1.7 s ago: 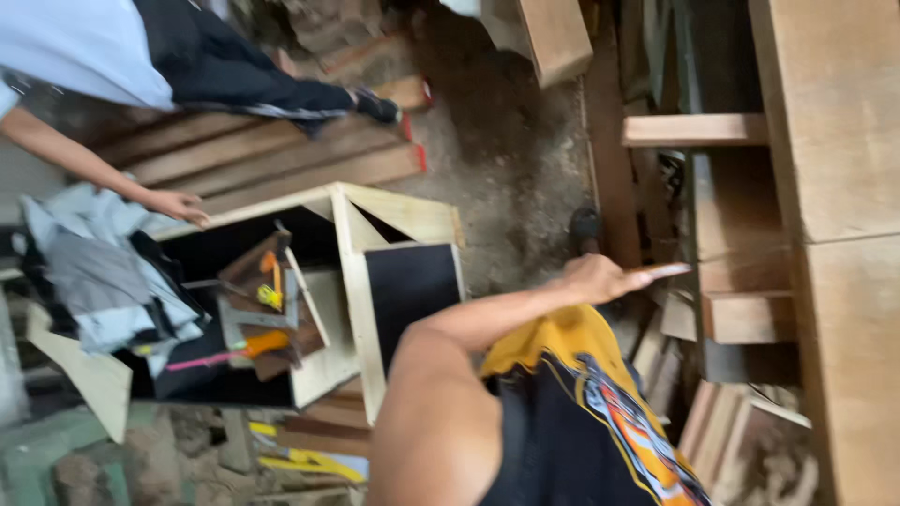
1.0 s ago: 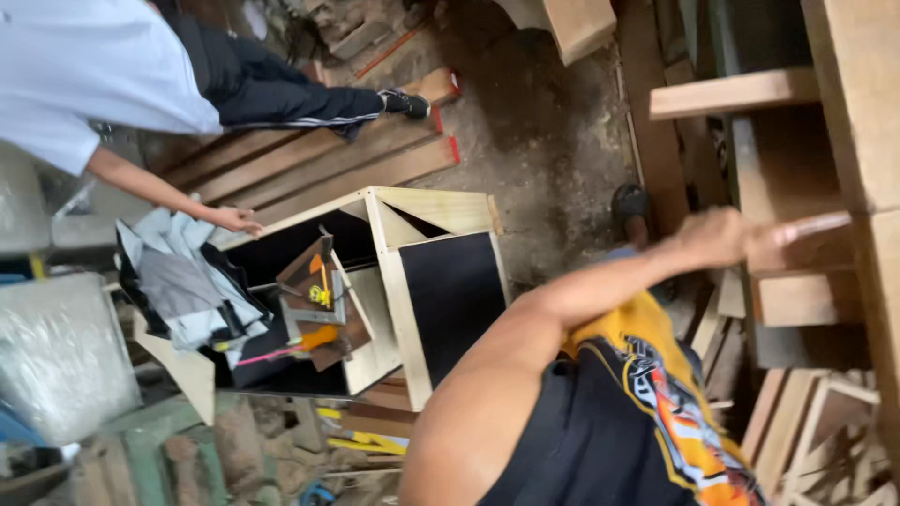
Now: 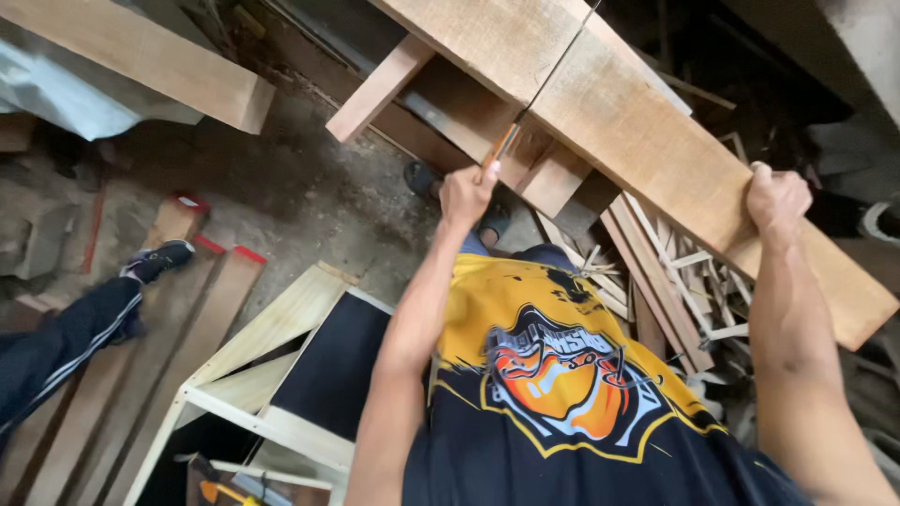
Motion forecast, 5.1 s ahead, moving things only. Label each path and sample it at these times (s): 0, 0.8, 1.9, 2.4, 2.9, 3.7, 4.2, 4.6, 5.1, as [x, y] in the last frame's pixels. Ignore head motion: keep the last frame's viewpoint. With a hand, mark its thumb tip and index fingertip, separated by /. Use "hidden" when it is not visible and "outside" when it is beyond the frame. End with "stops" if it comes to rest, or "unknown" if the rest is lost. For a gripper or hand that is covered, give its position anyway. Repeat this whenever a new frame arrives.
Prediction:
hand saw with orange handle: [508, 138] [529, 123] [471, 203] [470, 217] [486, 187] [479, 207] [492, 169] [494, 175] [531, 127]
wide wooden plank: [710, 190] [720, 195] [714, 176] [713, 186] [701, 179] [706, 177] [706, 168] [703, 179] [719, 172]
left hand: [497, 168]/[478, 195] [511, 152]/[490, 183] [462, 226]/[450, 252] [460, 234]/[450, 258] [476, 206]/[465, 227] [470, 219]/[463, 237] [484, 194]/[476, 217] [493, 187]/[480, 211] [510, 163]/[492, 193]
right hand: [761, 171]/[763, 170] [774, 154]/[775, 181] [773, 163]/[767, 175] [769, 168]/[766, 166] [773, 158]/[771, 178] [776, 156]/[771, 175] [776, 160]/[779, 173] [772, 169]/[773, 175] [777, 159]/[777, 168]

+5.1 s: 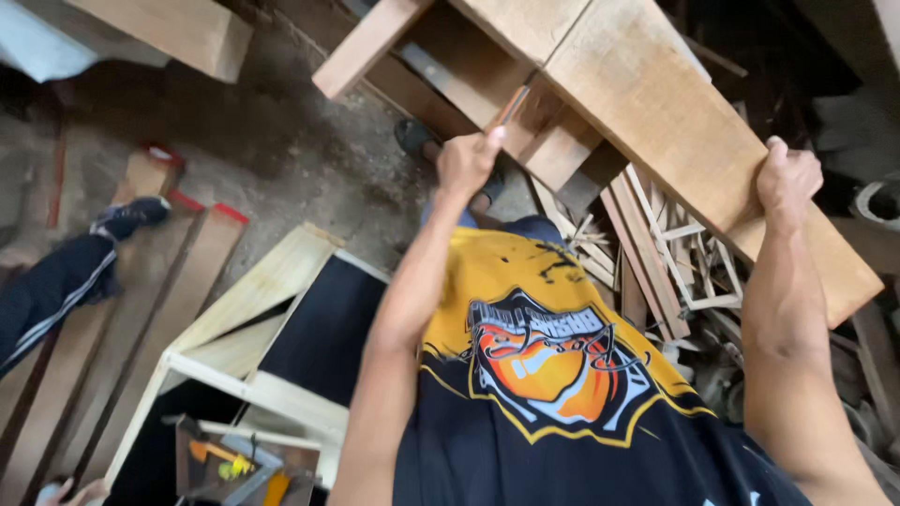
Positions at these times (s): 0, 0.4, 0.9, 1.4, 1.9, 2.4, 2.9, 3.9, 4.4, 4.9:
hand saw with orange handle: [517, 100] [497, 113] [510, 102] [505, 109] [490, 115] [466, 153] [452, 169] [455, 169] [467, 152] [462, 159]
wide wooden plank: [710, 157] [699, 153] [703, 150] [701, 151] [682, 159] [683, 164] [692, 159] [696, 162] [684, 153] [683, 150]
left hand: [494, 140]/[475, 170] [483, 155]/[474, 174] [492, 140]/[470, 173] [489, 145]/[468, 174] [473, 153]/[456, 182] [458, 171]/[449, 203] [443, 195]/[430, 228] [446, 182]/[443, 189] [458, 182]/[454, 211] [448, 191]/[437, 219]
right hand: [770, 137]/[769, 146] [764, 144]/[763, 136] [772, 131]/[769, 153] [769, 138]/[770, 153] [754, 150]/[751, 150] [750, 147]/[748, 139] [760, 138]/[762, 162] [757, 134]/[756, 151] [750, 146]/[748, 139] [753, 144]/[752, 147]

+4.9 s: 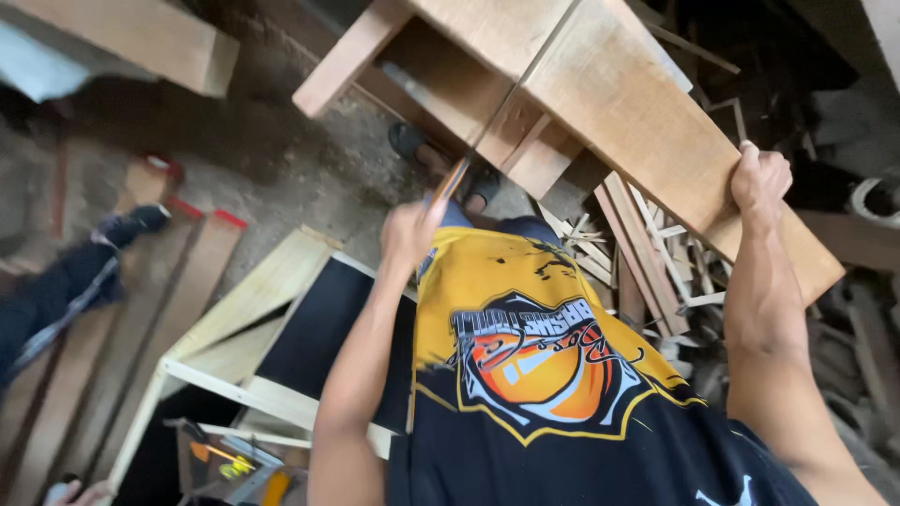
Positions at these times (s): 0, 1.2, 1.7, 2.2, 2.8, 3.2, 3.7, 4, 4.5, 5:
hand saw with orange handle: [458, 171] [465, 165] [462, 158] [457, 165] [442, 178] [442, 200] [461, 166] [439, 196] [446, 198] [450, 180]
wide wooden plank: [678, 155] [682, 157] [685, 152] [686, 158] [682, 170] [691, 170] [685, 168] [683, 161] [687, 167] [679, 163]
left hand: [445, 203]/[436, 229] [449, 200]/[436, 225] [448, 196]/[433, 224] [444, 195]/[428, 223] [436, 196]/[423, 218] [435, 212]/[423, 237] [454, 187]/[441, 208] [432, 217]/[419, 242] [432, 222]/[436, 215] [442, 206]/[432, 222]
right hand: [746, 148]/[746, 151] [748, 140]/[751, 163] [749, 135]/[753, 158] [745, 134]/[749, 159] [735, 136]/[741, 165] [739, 137]/[745, 161] [740, 140]/[747, 165] [742, 134]/[746, 159] [746, 136]/[749, 158] [738, 131]/[738, 153]

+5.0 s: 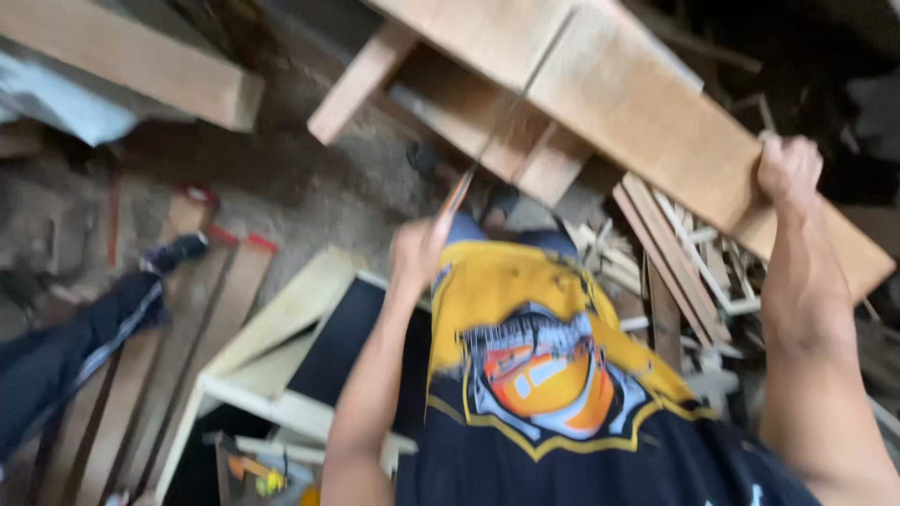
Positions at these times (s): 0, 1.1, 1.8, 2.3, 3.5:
hand saw with orange handle: [461, 187] [483, 144] [496, 161] [444, 197] [428, 300]
wide wooden plank: [703, 162] [713, 146] [714, 168] [658, 160] [625, 234]
left hand: [454, 213]/[444, 229] [466, 170]/[455, 204] [476, 192]/[474, 226] [429, 226]/[403, 246] [422, 331]/[404, 350]
right hand: [766, 126]/[768, 150] [776, 125]/[786, 150] [773, 129]/[780, 150] [728, 154]/[734, 178] [657, 305]/[655, 284]

